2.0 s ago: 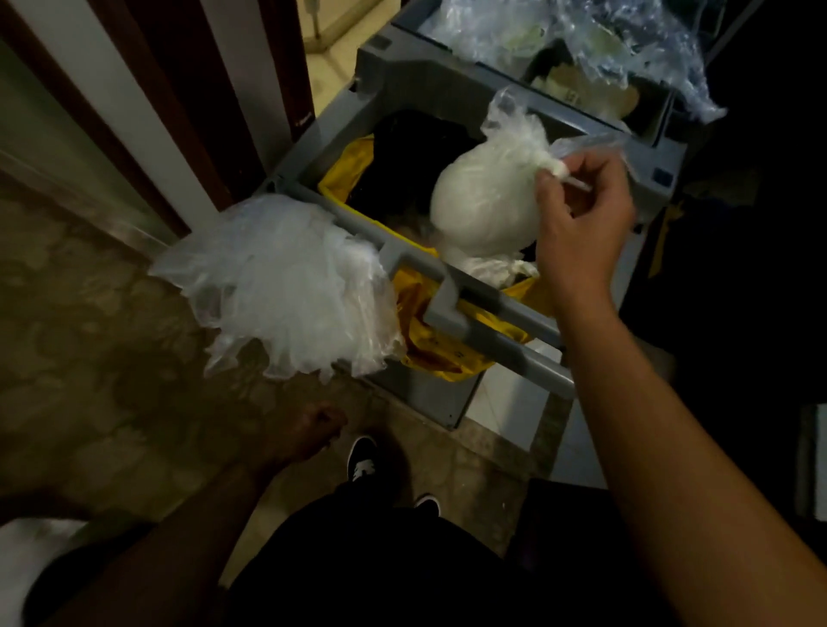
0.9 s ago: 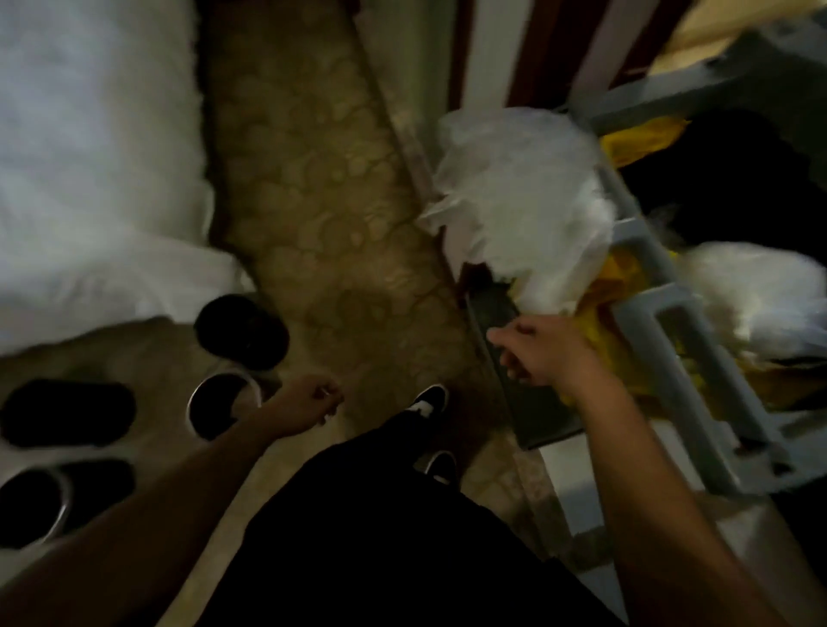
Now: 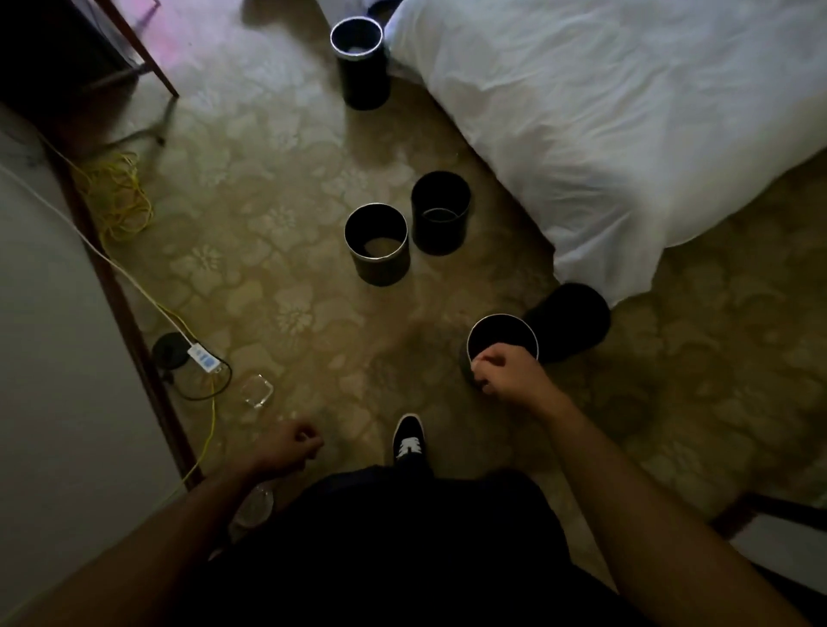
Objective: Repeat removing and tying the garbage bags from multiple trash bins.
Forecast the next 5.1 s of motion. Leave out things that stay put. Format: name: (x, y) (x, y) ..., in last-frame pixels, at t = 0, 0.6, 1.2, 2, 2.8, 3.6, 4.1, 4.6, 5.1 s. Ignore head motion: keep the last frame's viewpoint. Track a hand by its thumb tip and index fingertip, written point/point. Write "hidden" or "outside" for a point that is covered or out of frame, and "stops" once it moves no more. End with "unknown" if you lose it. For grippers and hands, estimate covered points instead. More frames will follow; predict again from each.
left hand: (313, 446)/(310, 452) (300, 214)/(302, 221) (184, 178)/(187, 185) outside outside outside outside (369, 12)/(370, 10) (375, 15)/(377, 14)
right hand: (474, 367)/(471, 370) (449, 258)/(455, 259) (259, 71)/(264, 75) (354, 53)/(355, 50) outside outside outside outside outside

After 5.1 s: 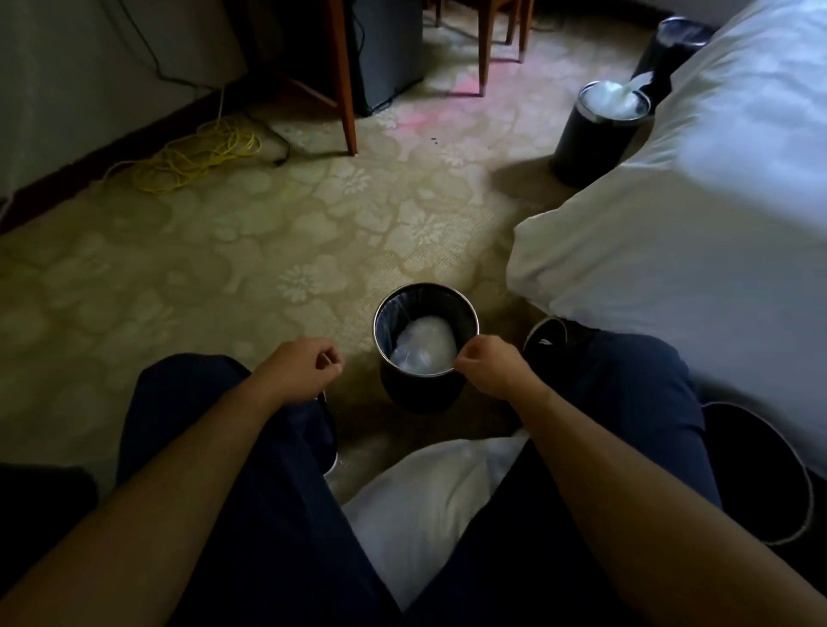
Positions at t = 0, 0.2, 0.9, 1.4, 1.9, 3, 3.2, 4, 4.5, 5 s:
black bin sleeve with silver rim: (425, 346) (425, 346) (427, 340) (427, 332) (426, 294) (413, 247) (411, 250) stops
translucent bin liner with white trash: (424, 344) (424, 344) (424, 344) (424, 344) (424, 344) (424, 344) (424, 344) (423, 342) (427, 321) (437, 307)
left hand: (340, 367)/(339, 370) (362, 345)/(362, 347) (380, 326)/(377, 304) (378, 320)/(378, 293) (364, 286)/(372, 260) (372, 248)/(370, 230) (370, 248)/(374, 229) (381, 308)/(386, 321) (368, 310)/(361, 314) (340, 283)/(363, 277)
right hand: (460, 360)/(462, 366) (466, 341)/(466, 349) (467, 323)/(458, 299) (472, 317)/(459, 291) (485, 269)/(465, 250) (451, 227)/(452, 218) (451, 228)/(447, 224) (466, 310)/(464, 330) (481, 318)/(484, 318) (547, 291)/(540, 290)

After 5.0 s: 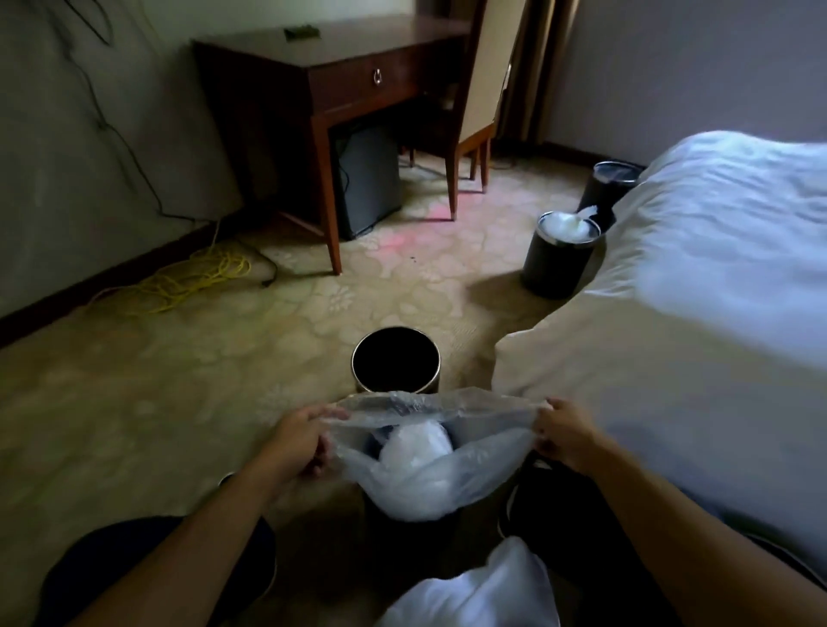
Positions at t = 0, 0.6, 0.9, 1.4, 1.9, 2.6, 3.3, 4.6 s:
translucent bin liner with white trash: (424, 452) (412, 377) (433, 300) (423, 372) (397, 402) (350, 410) (334, 421) (297, 496)
left hand: (320, 430)/(344, 422) (224, 281)/(227, 263) (201, 204)/(179, 208) (382, 114)/(411, 126) (391, 396)/(356, 273) (340, 293)/(335, 279) (397, 362)/(380, 310) (353, 347)/(350, 382)
right hand: (536, 426)/(528, 427) (610, 253)/(582, 242) (600, 175)/(600, 158) (375, 163)/(397, 159) (322, 103)/(334, 93) (346, 362)/(372, 254) (309, 303)/(314, 271) (355, 395)/(299, 348)

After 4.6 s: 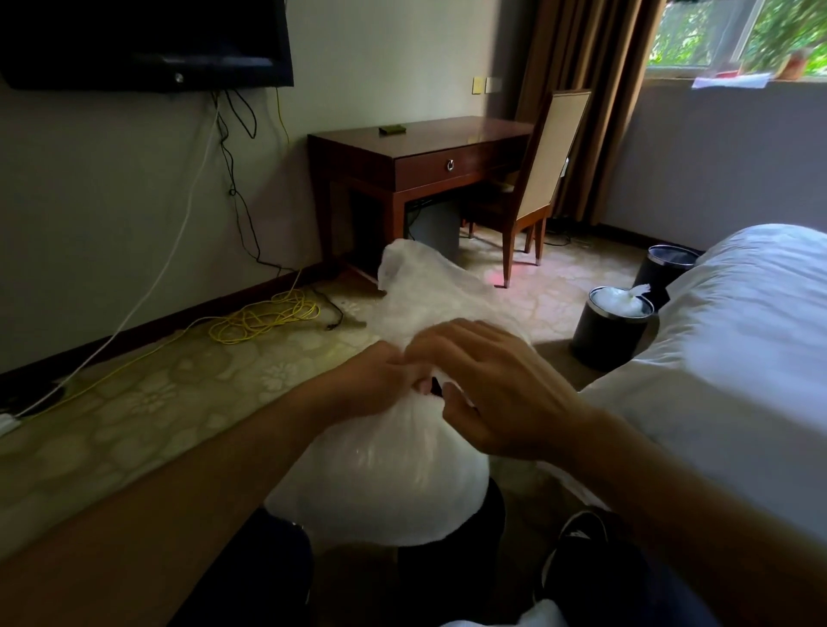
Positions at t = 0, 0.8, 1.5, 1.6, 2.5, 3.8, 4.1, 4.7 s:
translucent bin liner with white trash: (385, 459) (331, 468) (387, 506) (374, 501) (412, 535) (374, 522) (375, 530) (361, 581)
left hand: (430, 362)/(426, 388) (400, 415)/(406, 408) (435, 416)/(434, 430) (426, 430)/(429, 418) (428, 435)/(427, 462) (441, 451)/(398, 457) (410, 453)/(377, 461) (428, 499)/(434, 489)
right hand: (437, 387)/(403, 349) (430, 463)/(440, 455) (469, 414)/(465, 393) (464, 413)/(471, 396) (485, 409)/(500, 396) (485, 421)/(510, 412) (490, 418)/(533, 464) (492, 384)/(471, 392)

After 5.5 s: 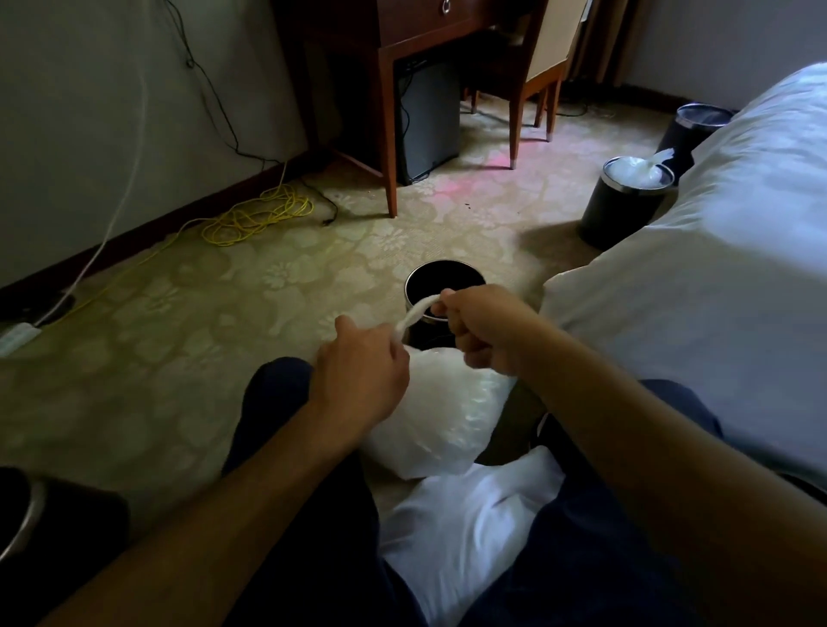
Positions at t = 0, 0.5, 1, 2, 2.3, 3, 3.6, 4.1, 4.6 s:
translucent bin liner with white trash: (437, 414) (418, 405) (425, 405) (427, 410) (430, 419) (430, 387) (452, 400) (430, 438) (419, 423)
left hand: (396, 331)/(389, 346) (353, 374)/(364, 354) (388, 352)/(380, 366) (402, 352)/(417, 345) (419, 358)/(415, 348) (413, 366)/(411, 356) (438, 363)/(436, 366) (397, 367)/(412, 369) (411, 344)/(414, 342)
right hand: (448, 294)/(435, 314) (391, 309)/(391, 331) (398, 329)/(402, 356) (413, 346)/(422, 350) (422, 352)/(419, 361) (427, 357)/(425, 360) (432, 350)/(443, 361) (411, 349)/(426, 371) (410, 333)/(427, 349)

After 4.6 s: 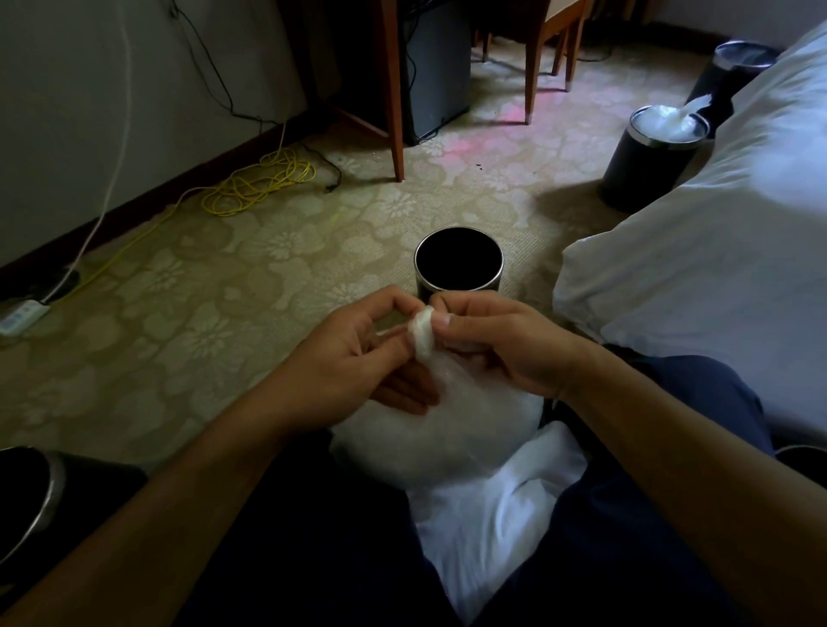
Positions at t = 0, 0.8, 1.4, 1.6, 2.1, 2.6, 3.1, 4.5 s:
translucent bin liner with white trash: (442, 420) (473, 374) (482, 363) (475, 366) (505, 405) (519, 439) (527, 405) (461, 72)
left hand: (432, 333)/(435, 329) (441, 309)/(438, 332) (454, 318)/(445, 335) (469, 305)/(428, 333) (496, 325)/(501, 327) (445, 402)/(451, 388) (441, 374)/(445, 374) (266, 222)/(289, 245)
right hand: (429, 320)/(448, 337) (448, 293)/(465, 309) (467, 300)/(476, 313) (464, 300)/(475, 314) (522, 335)/(530, 323) (524, 366)/(544, 357) (551, 331)/(557, 342) (464, 82)/(479, 80)

